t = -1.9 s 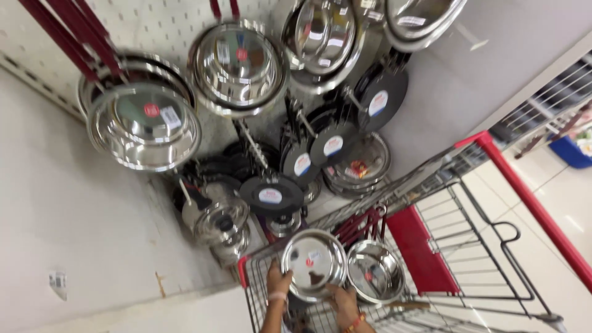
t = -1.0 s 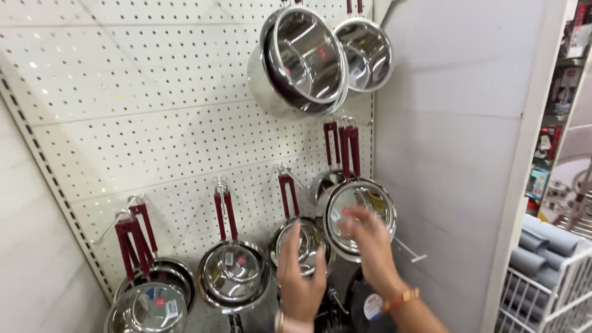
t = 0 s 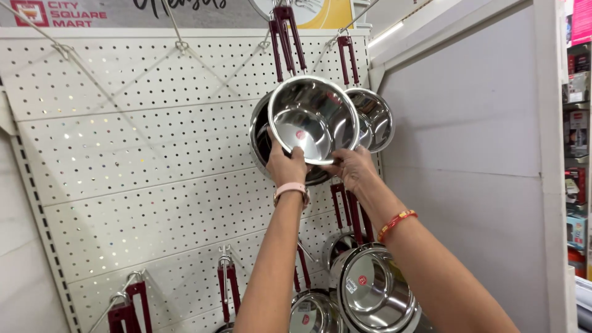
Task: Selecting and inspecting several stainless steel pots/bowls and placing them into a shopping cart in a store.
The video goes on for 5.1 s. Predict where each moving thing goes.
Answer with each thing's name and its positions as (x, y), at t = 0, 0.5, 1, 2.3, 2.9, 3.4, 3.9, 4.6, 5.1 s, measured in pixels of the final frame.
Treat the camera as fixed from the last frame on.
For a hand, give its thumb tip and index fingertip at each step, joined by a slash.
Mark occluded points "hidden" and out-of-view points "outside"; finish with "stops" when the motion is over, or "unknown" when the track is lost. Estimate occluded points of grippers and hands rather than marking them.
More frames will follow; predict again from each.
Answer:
steel saucepan with maroon handle: (313, 120) (326, 109) (332, 155) outside outside outside stops
large steel saucepan with maroon handle: (262, 134) (262, 134) (262, 134) (262, 134) (262, 134) (262, 134) (262, 134) (262, 134) (283, 122)
left hand: (297, 149)/(270, 127) (307, 143)/(297, 129) (300, 204)/(292, 179) outside outside outside unknown
right hand: (334, 151)/(340, 148) (350, 145)/(356, 143) (388, 176)/(389, 174) outside outside outside unknown

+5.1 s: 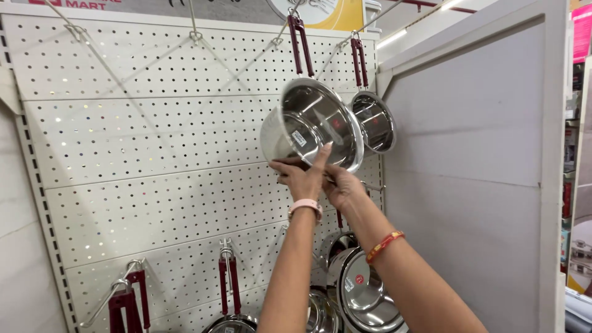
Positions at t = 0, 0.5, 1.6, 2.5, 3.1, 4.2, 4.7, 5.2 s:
large steel saucepan with maroon handle: (313, 128) (328, 110) outside outside outside outside outside outside
left hand: (327, 149)/(268, 167) (324, 153)/(268, 139) outside outside unknown
right hand: (326, 164)/(326, 166) (334, 154)/(336, 155) outside outside outside outside outside outside

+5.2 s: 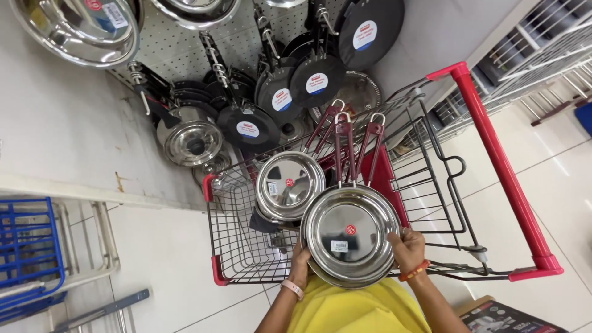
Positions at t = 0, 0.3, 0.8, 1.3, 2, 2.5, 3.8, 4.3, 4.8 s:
large steel saucepan with maroon handle: (348, 242) (352, 239) (357, 239) (352, 238) (350, 242) (355, 240) (340, 232) hidden hidden
left hand: (312, 244)/(311, 230) (314, 240)/(317, 231) (325, 234)/(325, 219) (333, 243)/(324, 225) (323, 249)/(324, 241) (328, 245)/(326, 231) (336, 238)/(323, 215) unknown
right hand: (390, 234)/(390, 243) (391, 236)/(398, 244) (384, 222)/(400, 216) (380, 222)/(381, 221) (387, 223)/(389, 223) (384, 216)/(388, 218) (364, 218)/(368, 211) (371, 175)/(380, 166) (403, 57)/(411, 43)

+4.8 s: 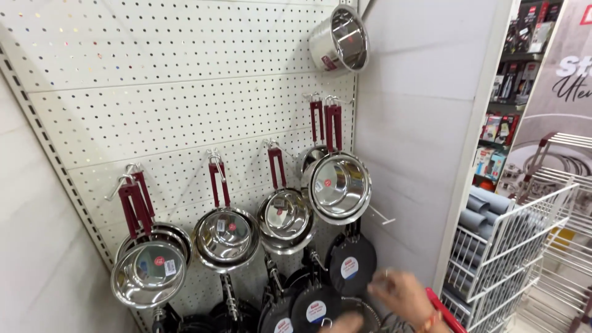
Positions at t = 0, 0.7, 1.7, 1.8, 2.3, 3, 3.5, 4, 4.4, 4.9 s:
steel saucepan with maroon handle and side label: (339, 41) (339, 41) (344, 49) (345, 47) (368, 1) outside outside (375, 140) (345, 287) outside
left hand: outside/(348, 317) (343, 103)/(338, 86) (346, 94)/(340, 67) (340, 91)/(338, 61) (364, 29)/(329, 25) outside (396, 2)/outside (331, 188)/(321, 164) outside/(299, 327) outside
right hand: (371, 289)/(373, 278) (351, 80)/(355, 76) (341, 72)/(341, 66) (343, 74)/(342, 71) (368, 28)/(369, 24) outside (396, 29)/(400, 21) (379, 174)/(402, 151) outside/(390, 289) outside

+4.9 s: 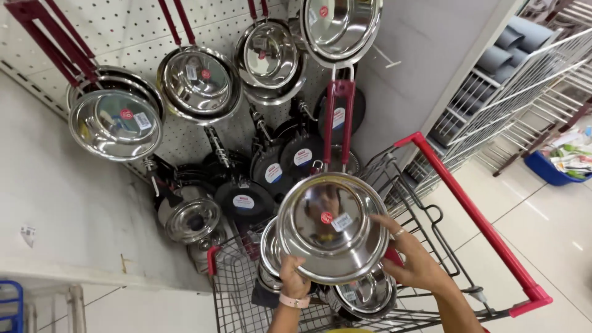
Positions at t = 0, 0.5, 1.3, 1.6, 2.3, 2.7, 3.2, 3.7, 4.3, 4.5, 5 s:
steel saucepan with maroon handle and side label: (333, 228) (308, 245) (297, 242) (302, 243) (311, 255) (314, 257) (315, 253) stops
left hand: (301, 255)/(296, 248) (280, 261)/(279, 237) (280, 265)/(271, 248) (285, 268)/(277, 251) (289, 266)/(275, 244) (303, 270)/(271, 252) (304, 267)/(277, 254) (294, 245)/(260, 235) (335, 75)/(315, 59) (333, 46)/(317, 24) (336, 38)/(310, 17)
right hand: (379, 258)/(371, 219) (340, 257)/(338, 249) (324, 249)/(325, 245) (328, 248)/(330, 244) (335, 255)/(340, 252) (331, 266)/(340, 264) (331, 268)/(340, 264) (350, 238)/(361, 233) (366, 60)/(378, 46) (368, 20)/(385, 3) outside

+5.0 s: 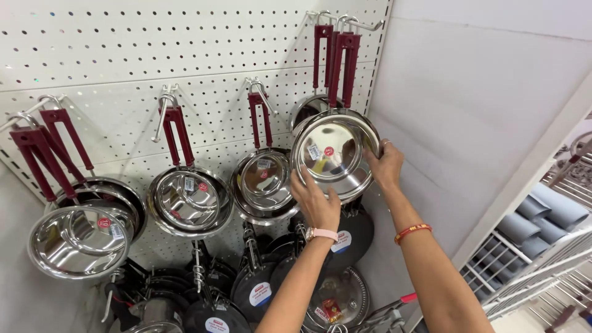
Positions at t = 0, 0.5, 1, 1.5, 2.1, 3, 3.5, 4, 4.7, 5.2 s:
steel saucepan with maroon handle: (338, 154) (353, 170) (375, 193) (401, 331) outside outside outside outside outside hidden
left hand: (329, 189)/(301, 166) (323, 187)/(305, 162) (340, 214)/(322, 185) outside/(330, 309) outside outside outside outside outside (256, 306)/(237, 274)
right hand: (365, 149)/(377, 151) (383, 154)/(383, 158) (410, 172)/(412, 185) (445, 299)/(444, 306) outside outside outside outside outside (315, 292)/(315, 280)

